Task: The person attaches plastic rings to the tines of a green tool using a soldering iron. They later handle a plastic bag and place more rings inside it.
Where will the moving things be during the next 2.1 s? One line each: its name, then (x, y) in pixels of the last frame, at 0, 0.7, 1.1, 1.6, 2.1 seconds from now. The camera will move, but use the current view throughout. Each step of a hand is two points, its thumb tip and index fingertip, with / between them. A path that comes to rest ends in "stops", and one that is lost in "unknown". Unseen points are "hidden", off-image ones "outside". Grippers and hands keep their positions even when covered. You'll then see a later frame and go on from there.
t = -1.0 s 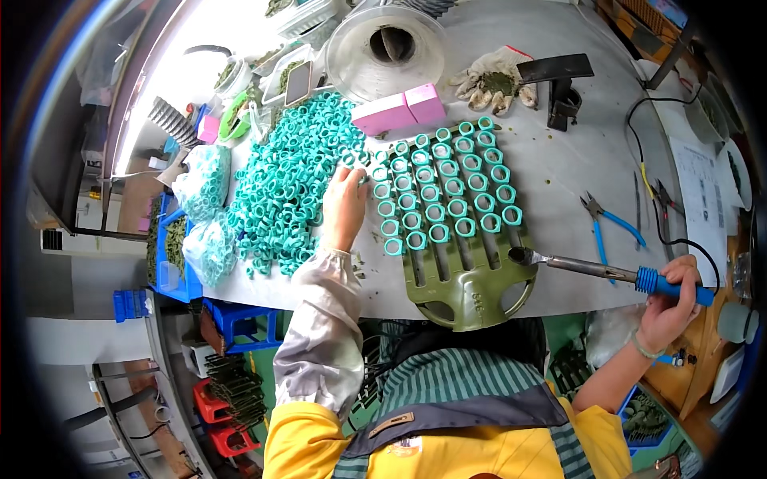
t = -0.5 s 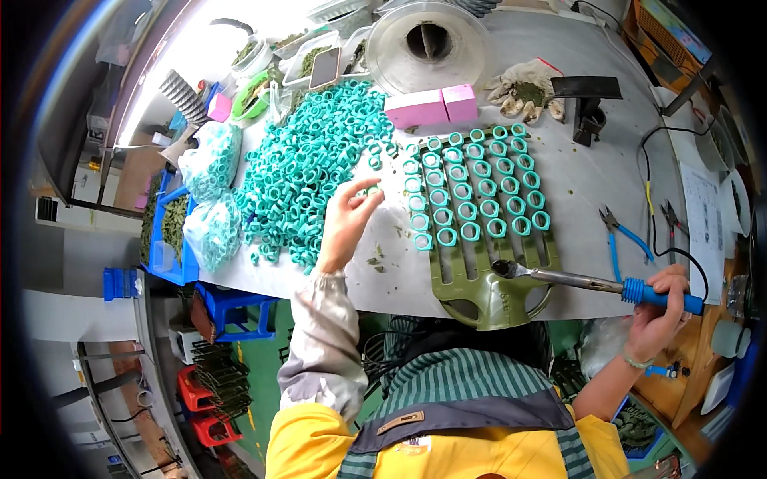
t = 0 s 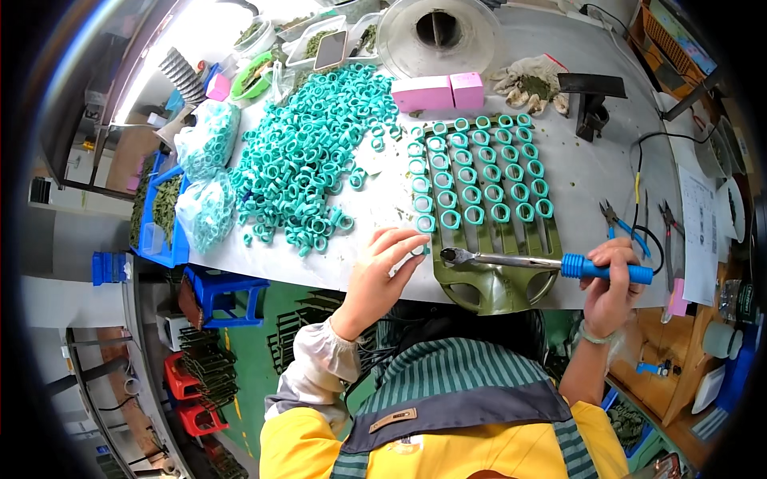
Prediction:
blue-handled soldering iron: (551, 263) (565, 275) (574, 277) (576, 278) (582, 274)
teal plastic ring: (378, 144) (378, 144) (385, 147) (377, 161) (367, 177)
left hand: (418, 258)/(428, 238) (393, 157)/(386, 130) (394, 165)/(388, 150) (396, 177)/(390, 164) (364, 179)/(369, 166)
right hand: (615, 255)/(601, 264) (630, 261)/(616, 273) (643, 265)/(626, 277) (645, 267)/(631, 280) (648, 262)/(635, 275)

